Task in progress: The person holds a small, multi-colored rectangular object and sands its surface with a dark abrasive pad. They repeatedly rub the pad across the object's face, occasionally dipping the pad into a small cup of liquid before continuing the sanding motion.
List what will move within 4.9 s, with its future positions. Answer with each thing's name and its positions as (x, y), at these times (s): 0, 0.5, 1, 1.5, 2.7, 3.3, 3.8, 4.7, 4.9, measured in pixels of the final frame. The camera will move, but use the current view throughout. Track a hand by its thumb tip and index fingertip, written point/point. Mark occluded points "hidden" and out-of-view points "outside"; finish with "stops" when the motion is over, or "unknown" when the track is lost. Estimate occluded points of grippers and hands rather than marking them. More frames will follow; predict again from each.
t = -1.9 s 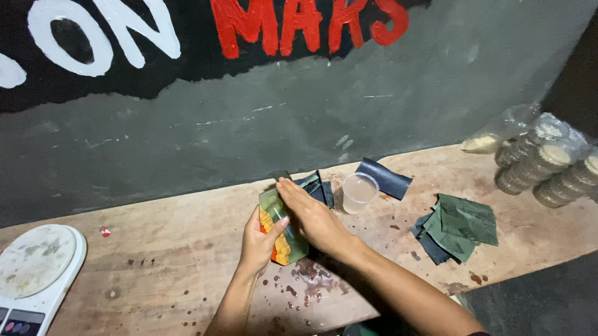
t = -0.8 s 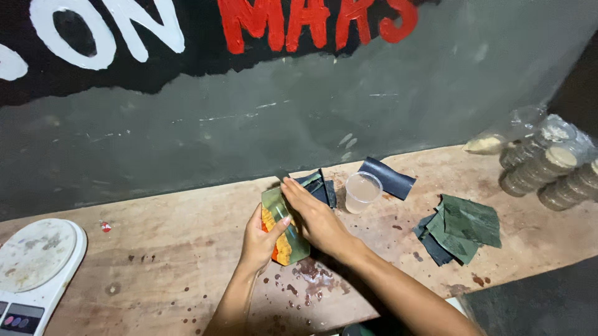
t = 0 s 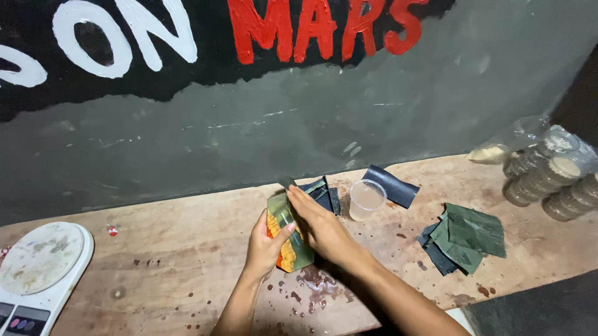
green, yellow and red resin block: (289, 233) (289, 235) (291, 235) (281, 233) (277, 226) (277, 228) (286, 235) (280, 234) (271, 230)
folded dark sandpaper: (291, 190) (291, 201) (310, 234) (291, 204) (322, 203) (295, 216) (293, 204) (290, 209) (289, 235)
left hand: (293, 224)/(286, 204) (294, 224)/(284, 203) (296, 227)/(288, 207) (284, 223)/(277, 207) (275, 214)/(268, 203) (278, 220)/(270, 206) (289, 224)/(282, 203) (283, 223)/(274, 206) (276, 221)/(267, 205)
right hand: (318, 225)/(287, 194) (307, 218)/(285, 194) (329, 254)/(308, 217) (304, 231)/(289, 200) (319, 208)/(311, 183) (306, 234)/(290, 201) (301, 218)/(291, 189) (305, 225)/(286, 195) (303, 253)/(285, 223)

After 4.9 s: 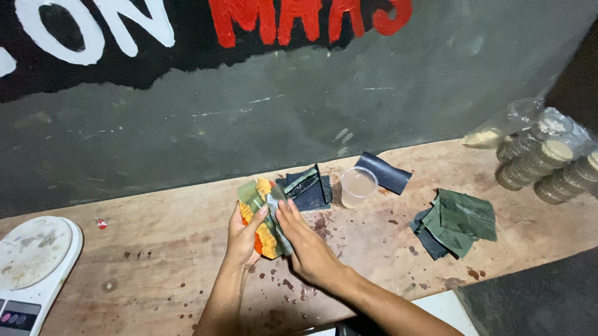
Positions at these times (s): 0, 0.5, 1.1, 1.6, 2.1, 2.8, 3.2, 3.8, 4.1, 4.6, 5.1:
green, yellow and red resin block: (263, 218) (278, 225) (264, 218) (255, 214) (268, 221) (266, 220) (265, 215) (261, 215) (260, 212) (267, 222) (264, 215)
folded dark sandpaper: (280, 224) (284, 191) (285, 226) (281, 242) (281, 203) (278, 204) (291, 243) (282, 231) (290, 253) (280, 207) (286, 237)
left hand: (268, 209)/(258, 194) (281, 215)/(273, 195) (266, 208)/(260, 195) (255, 206)/(249, 193) (273, 211)/(263, 195) (271, 210)/(264, 195) (262, 205)/(260, 196) (259, 204)/(258, 195) (254, 202)/(252, 193) (270, 209)/(267, 196) (262, 206)/(261, 196)
right hand: (295, 241)/(275, 212) (294, 209)/(279, 178) (297, 243)/(281, 214) (300, 267)/(276, 229) (296, 223)/(279, 193) (293, 229)/(275, 195) (313, 268)/(286, 232) (294, 243)/(277, 217) (310, 276)/(283, 237) (291, 221)/(278, 194) (302, 255)/(282, 223)

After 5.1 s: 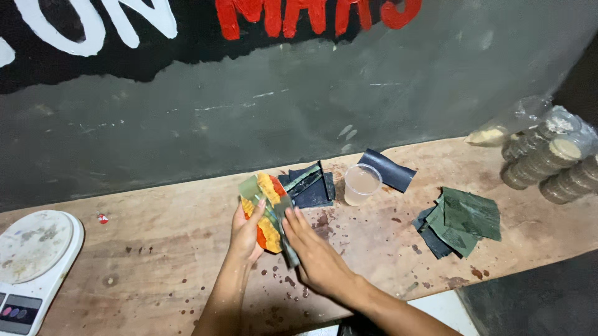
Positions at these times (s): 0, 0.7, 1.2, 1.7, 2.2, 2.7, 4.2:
green, yellow and red resin block: (266, 212) (257, 209) (280, 224) (264, 210) (279, 223) (257, 209) (261, 204)
folded dark sandpaper: (288, 234) (290, 255) (286, 195) (286, 241) (285, 198) (292, 259) (292, 188)
left hand: (264, 202)/(262, 192) (248, 199)/(248, 189) (280, 209)/(281, 194) (260, 201)/(259, 191) (279, 205)/(274, 190) (248, 198)/(250, 188) (271, 208)/(278, 198)
right hand: (304, 252)/(284, 220) (318, 272)/(282, 239) (305, 221)/(283, 183) (307, 266)/(283, 226) (304, 221)/(282, 187) (309, 276)/(283, 246) (307, 213)/(291, 174)

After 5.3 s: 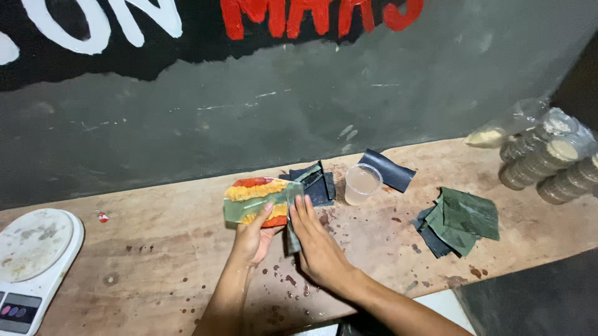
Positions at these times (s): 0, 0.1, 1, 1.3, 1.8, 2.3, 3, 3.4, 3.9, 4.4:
folded dark sandpaper: (293, 221) (299, 203) (297, 192) (290, 223) (290, 204) (287, 233) (287, 241) (293, 193) (292, 213) (285, 232)
left hand: (272, 207)/(273, 196) (277, 212)/(276, 197) (283, 212)/(281, 201) (272, 208)/(270, 195) (271, 207)/(269, 192) (268, 205)/(269, 194) (268, 201)/(264, 190) (276, 206)/(273, 194) (274, 207)/(273, 197) (266, 204)/(262, 189)
right hand: (308, 244)/(292, 205) (314, 223)/(297, 189) (310, 215)/(295, 181) (311, 241)/(282, 213) (304, 225)/(284, 192) (305, 248)/(281, 218) (307, 256)/(281, 224) (306, 217)/(289, 182) (309, 229)/(286, 199) (303, 250)/(281, 215)

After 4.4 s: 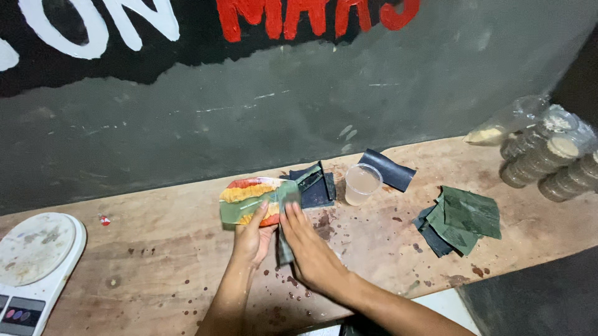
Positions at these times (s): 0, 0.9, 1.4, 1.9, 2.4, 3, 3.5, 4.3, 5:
green, yellow and red resin block: (256, 202) (261, 202) (260, 205) (260, 203) (254, 200) (248, 198) (250, 198) (284, 208) (290, 232)
folded dark sandpaper: (286, 231) (288, 234) (292, 204) (288, 207) (280, 234) (273, 249) (319, 207) (318, 190) (295, 196)
left hand: (267, 204)/(263, 189) (270, 202)/(266, 192) (271, 205)/(267, 195) (272, 207)/(271, 190) (262, 202)/(258, 188) (253, 199)/(250, 188) (237, 196)/(260, 185) (268, 209)/(275, 194) (295, 231)/(286, 195)
right hand: (304, 249)/(282, 215) (307, 248)/(282, 218) (308, 224)/(285, 192) (302, 228)/(284, 194) (299, 244)/(276, 216) (289, 261)/(264, 235) (332, 234)/(314, 189) (325, 211)/(314, 176) (309, 211)/(291, 183)

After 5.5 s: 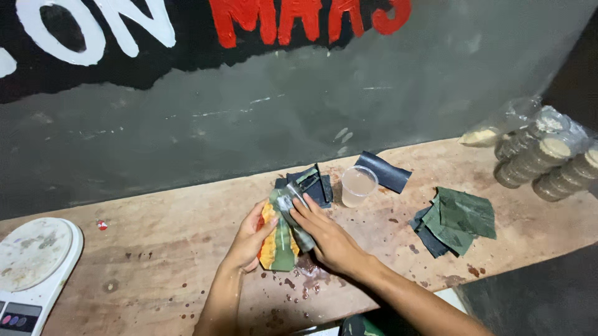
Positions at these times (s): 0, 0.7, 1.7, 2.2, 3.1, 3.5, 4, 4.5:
folded dark sandpaper: (296, 220) (299, 225) (291, 206) (302, 237) (298, 218) (293, 211) (290, 204) (299, 235)
right hand: (306, 233)/(289, 212) (317, 243)/(290, 212) (310, 222)/(287, 190) (318, 253)/(295, 220) (312, 236)/(292, 206) (313, 231)/(293, 196) (311, 222)/(289, 190) (316, 250)/(295, 220)

